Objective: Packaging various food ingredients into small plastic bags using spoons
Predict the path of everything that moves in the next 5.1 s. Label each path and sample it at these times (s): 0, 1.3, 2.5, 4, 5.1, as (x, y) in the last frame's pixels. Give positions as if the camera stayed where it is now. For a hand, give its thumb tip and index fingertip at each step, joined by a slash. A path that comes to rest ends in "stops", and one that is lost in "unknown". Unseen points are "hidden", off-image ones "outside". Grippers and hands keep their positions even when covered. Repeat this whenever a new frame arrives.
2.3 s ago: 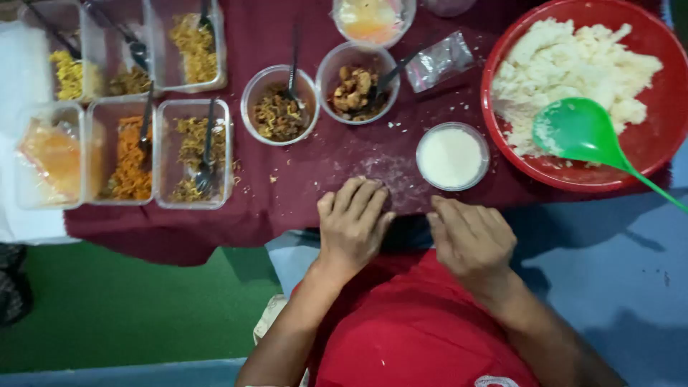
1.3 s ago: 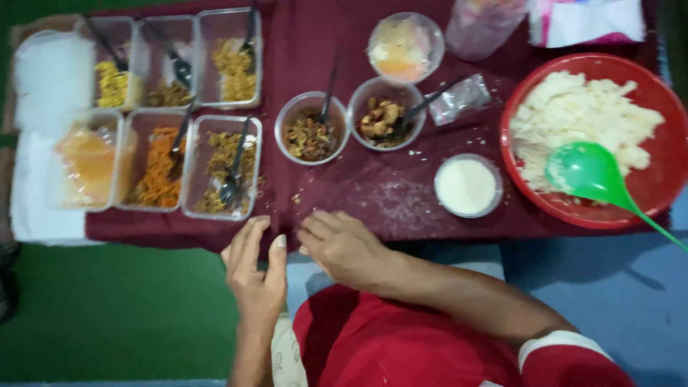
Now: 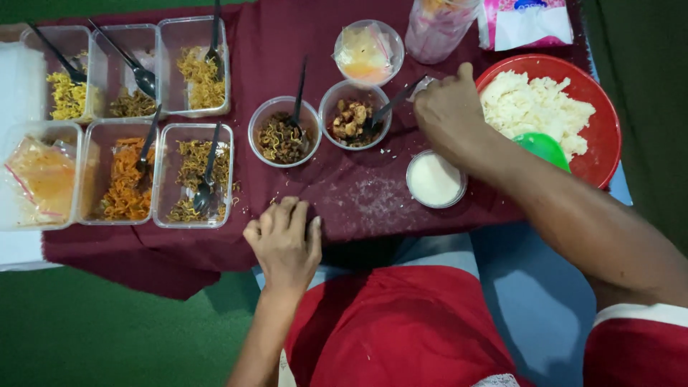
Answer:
small clear plastic bag: (423, 86) (360, 227) (347, 214) (357, 208) (350, 187)
left hand: (316, 217)/(306, 203) (313, 227)/(302, 211) (342, 200)/(346, 195) (370, 218)/(354, 190) (379, 193)/(368, 169)
right hand: (432, 108)/(431, 110) (377, 241)/(369, 235) (353, 206)/(345, 194) (350, 218)/(359, 208) (367, 180)/(354, 188)

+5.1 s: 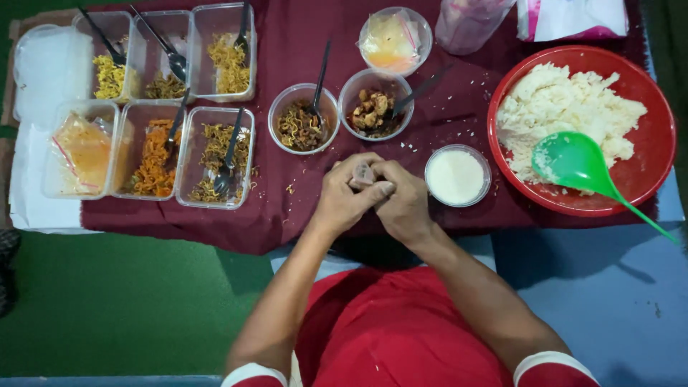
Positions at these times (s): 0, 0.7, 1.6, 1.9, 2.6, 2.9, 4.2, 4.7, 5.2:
small clear plastic bag: (363, 177) (344, 171) (342, 175) (337, 176) (339, 175) (339, 179) (329, 180) (320, 176) (322, 177)
left hand: (393, 186)/(383, 160) (372, 166)/(363, 158) (352, 174)/(347, 172) (345, 177)/(346, 170) (348, 178)/(346, 175) (347, 178)/(350, 164) (352, 179)/(344, 172) (338, 168)/(330, 171) (338, 166)/(328, 172)
right hand: (380, 171)/(367, 179) (366, 181)/(363, 161) (352, 187)/(351, 174) (346, 186)/(342, 175) (343, 187)/(345, 168) (344, 189)/(344, 180) (327, 187)/(330, 182) (325, 97)/(326, 91) (304, 64)/(330, 38)

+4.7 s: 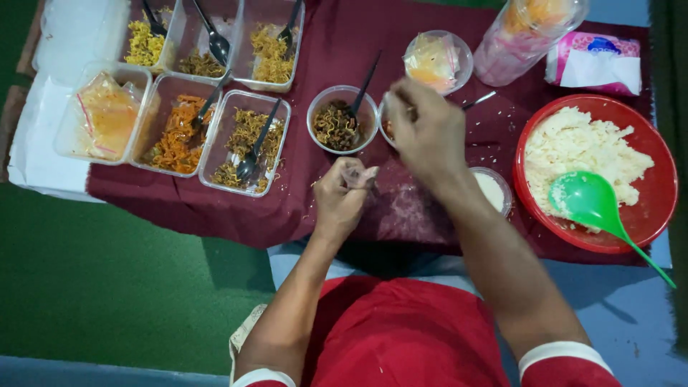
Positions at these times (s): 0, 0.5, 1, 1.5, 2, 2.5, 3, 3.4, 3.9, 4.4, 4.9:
black plastic spoon: (364, 87) (363, 87) (372, 85) (364, 86) (351, 98) (376, 93) (361, 103) (365, 106) (366, 102) (381, 98) (389, 99)
right hand: (384, 101)/(385, 96) (357, 67)/(382, 48) (374, 59)/(372, 74) (362, 66)/(363, 74) (350, 85)/(350, 91) (375, 75)/(380, 80) (361, 91)/(359, 94) (360, 89)/(358, 94) (364, 85)/(367, 99) (385, 73)/(387, 82) (399, 72)/(398, 86)

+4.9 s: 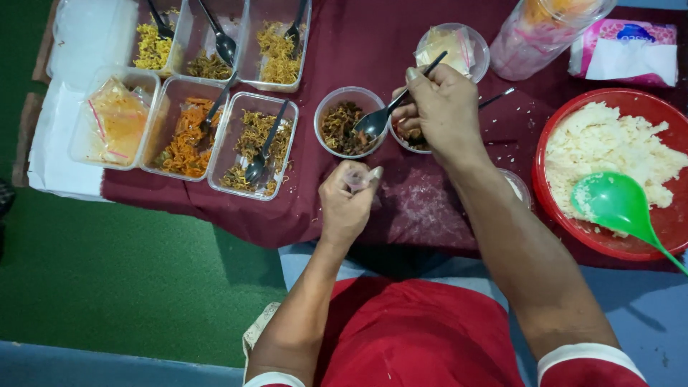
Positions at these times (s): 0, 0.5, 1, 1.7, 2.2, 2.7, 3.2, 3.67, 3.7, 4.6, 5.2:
small clear plastic bag: (360, 180) (363, 180) (364, 180) (362, 186) (366, 188) (367, 188) (383, 195) (388, 195) (388, 196) (379, 195) (382, 196)
black plastic spoon: (398, 99) (406, 105) (396, 125) (393, 139) (385, 173) (394, 189) (416, 195) (431, 198) (431, 199) (414, 193) (417, 194)
left hand: (378, 171)/(368, 183) (371, 175)/(373, 180) (376, 178)/(375, 184) (382, 179)/(374, 179) (393, 184)/(383, 180) (396, 193)/(382, 180) (405, 199)/(402, 188) (408, 203)/(407, 189) (408, 204)/(407, 189) (404, 204)/(402, 185) (401, 197)/(407, 185)
right hand: (408, 70)/(407, 85) (418, 72)/(415, 87) (406, 90)/(404, 100) (396, 119)/(392, 121) (377, 174)/(378, 168) (390, 192)/(389, 185) (418, 198)/(418, 194) (429, 202)/(434, 198) (428, 203)/(434, 199) (414, 192)/(415, 185) (416, 193)/(418, 186)

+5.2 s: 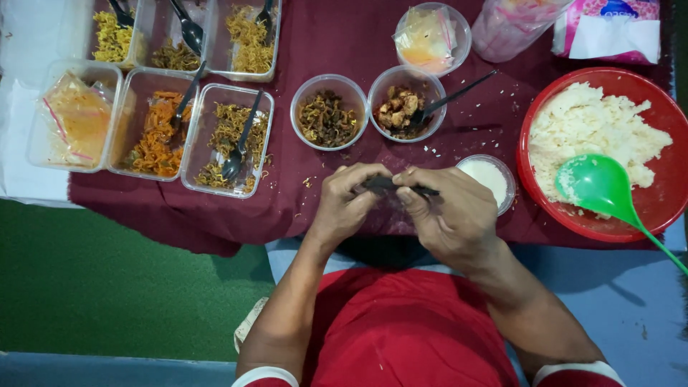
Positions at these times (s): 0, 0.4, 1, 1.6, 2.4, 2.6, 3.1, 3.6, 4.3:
black plastic spoon: (398, 187) (402, 185) (407, 193) (400, 196) (426, 171) (426, 178) (432, 149) (365, 113) (333, 84)
left hand: (384, 189)/(390, 176) (387, 186)/(387, 175) (386, 193)/(382, 175) (385, 195)/(384, 177) (386, 183)/(377, 164) (386, 184)/(372, 156) (392, 188)/(383, 169) (391, 186)/(381, 168) (387, 187)/(374, 156)
right hand: (396, 186)/(399, 179) (403, 183)/(405, 179) (405, 193)/(411, 188) (398, 197)/(406, 193) (437, 168)/(441, 163) (430, 176)/(437, 174) (432, 142)/(433, 142) (365, 104)/(370, 111) (404, 160)/(410, 149)

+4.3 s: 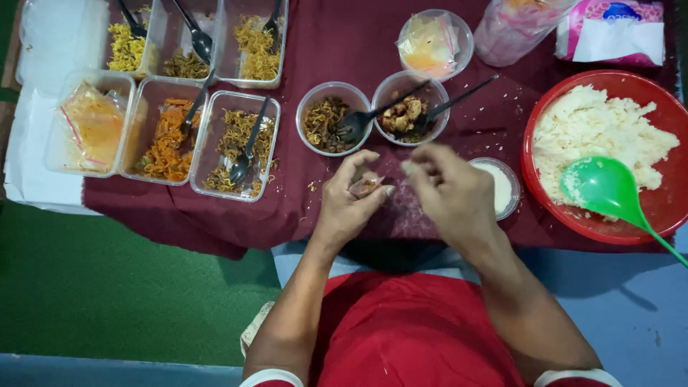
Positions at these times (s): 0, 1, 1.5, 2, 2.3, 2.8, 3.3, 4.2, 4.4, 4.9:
small clear plastic bag: (365, 187) (369, 184) (377, 180) (372, 191) (369, 192) (381, 177) (380, 177) (373, 184) (368, 188) (368, 188)
left hand: (391, 191)/(377, 161) (385, 188)/(382, 162) (385, 191)/(387, 175) (390, 189)/(379, 176) (380, 194)/(366, 163) (398, 193)/(391, 163) (399, 186)/(390, 165) (392, 191)/(389, 175) (389, 199)/(386, 180) (392, 195)/(383, 184)
right hand: (407, 165)/(413, 154) (377, 185)/(380, 187) (386, 181)/(392, 184) (379, 187)/(384, 188) (376, 193)/(379, 194) (384, 173)/(388, 174) (408, 159)/(402, 152) (371, 197)/(382, 197) (368, 203)/(373, 193) (369, 192)/(378, 179)

